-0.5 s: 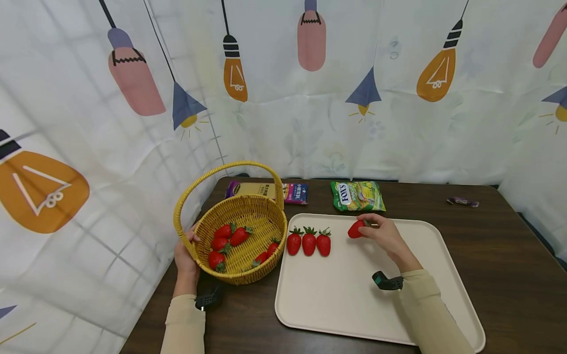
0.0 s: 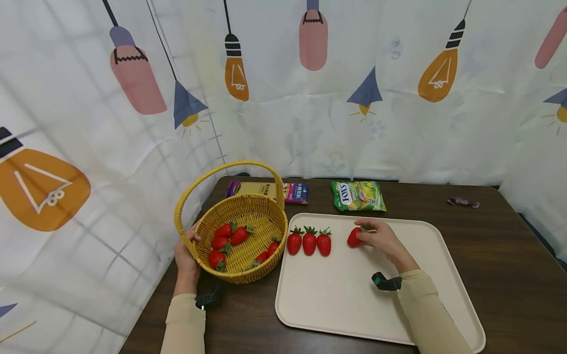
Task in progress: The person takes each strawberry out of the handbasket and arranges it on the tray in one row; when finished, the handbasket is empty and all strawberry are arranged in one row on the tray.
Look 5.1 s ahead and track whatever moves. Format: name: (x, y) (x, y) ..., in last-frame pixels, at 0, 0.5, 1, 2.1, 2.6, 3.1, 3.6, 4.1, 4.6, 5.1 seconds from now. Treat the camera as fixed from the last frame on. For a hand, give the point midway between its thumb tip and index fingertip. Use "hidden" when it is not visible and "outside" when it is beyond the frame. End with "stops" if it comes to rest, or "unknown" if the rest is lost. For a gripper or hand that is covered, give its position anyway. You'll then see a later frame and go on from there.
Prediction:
red strawberry: (355, 237) (351, 242) (347, 244) (341, 245) (340, 248) (339, 246) stops
right hand: (350, 230) (343, 236) (339, 239) (332, 241) (331, 243) (336, 237) (330, 227) (282, 225) (245, 232) (239, 240)

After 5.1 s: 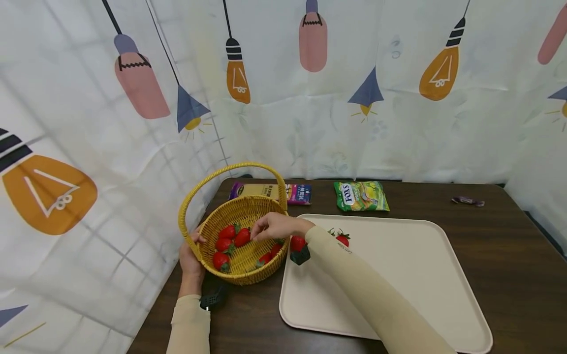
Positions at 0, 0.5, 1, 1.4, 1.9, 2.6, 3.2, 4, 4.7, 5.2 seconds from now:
red strawberry: (276, 250) (276, 250) hidden hidden hidden (258, 255) (257, 243) (291, 236) (332, 235) (353, 232)
red strawberry: (265, 259) (265, 259) (265, 259) (254, 265) stops
right hand: (243, 241) (248, 250) (249, 259) (247, 265) (247, 266) (242, 254) (246, 243) (281, 233) (321, 229) (345, 219)

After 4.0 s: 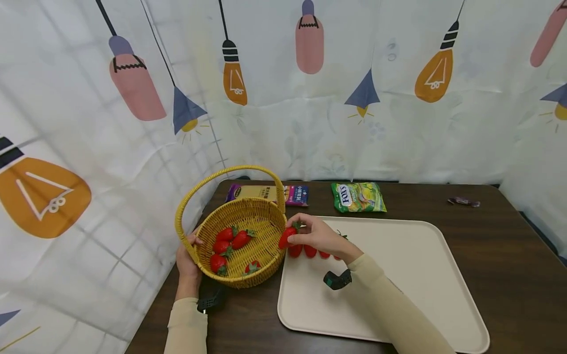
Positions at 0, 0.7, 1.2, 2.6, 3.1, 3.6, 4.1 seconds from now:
red strawberry: (288, 237) (329, 237) (350, 233) (374, 235) (366, 244) (363, 247) (358, 247)
right hand: (278, 234) (318, 230) (342, 220) (367, 225) (356, 234) (353, 242) (351, 245)

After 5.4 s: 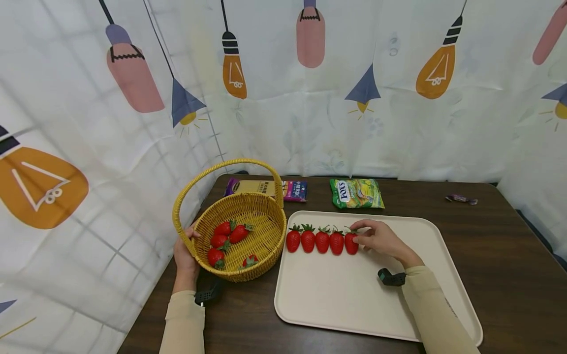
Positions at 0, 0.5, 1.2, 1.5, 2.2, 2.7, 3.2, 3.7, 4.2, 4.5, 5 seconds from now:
red strawberry: (251, 261) (251, 261) (251, 261) (251, 261) (251, 261) (246, 264) (241, 267) (239, 266) (237, 266) (234, 265) (234, 253)
right hand: (346, 237) (338, 224) (250, 239) (231, 242) (228, 256) (230, 265) (230, 268) (226, 271) (225, 270) (225, 270) (222, 259)

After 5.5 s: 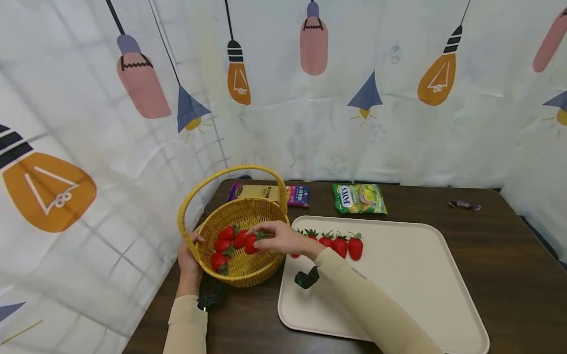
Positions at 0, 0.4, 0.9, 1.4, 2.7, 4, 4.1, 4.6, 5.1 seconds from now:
red strawberry: (252, 244) (269, 242) (293, 239) (322, 246) (388, 222) (382, 247) (381, 247) (373, 248) (371, 250)
right hand: (241, 242) (261, 238) (283, 235) (314, 235) (383, 214) (374, 242) (374, 243) (366, 245) (364, 245)

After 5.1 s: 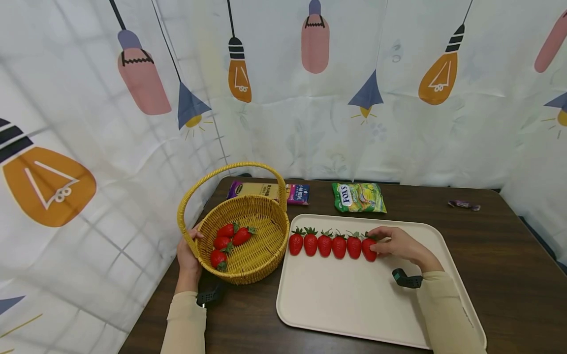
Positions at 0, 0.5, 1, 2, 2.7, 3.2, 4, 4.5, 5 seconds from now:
right hand: (363, 244) (371, 235) (367, 232) (360, 217) (264, 235) (226, 248) (212, 253) (209, 257) (206, 267)

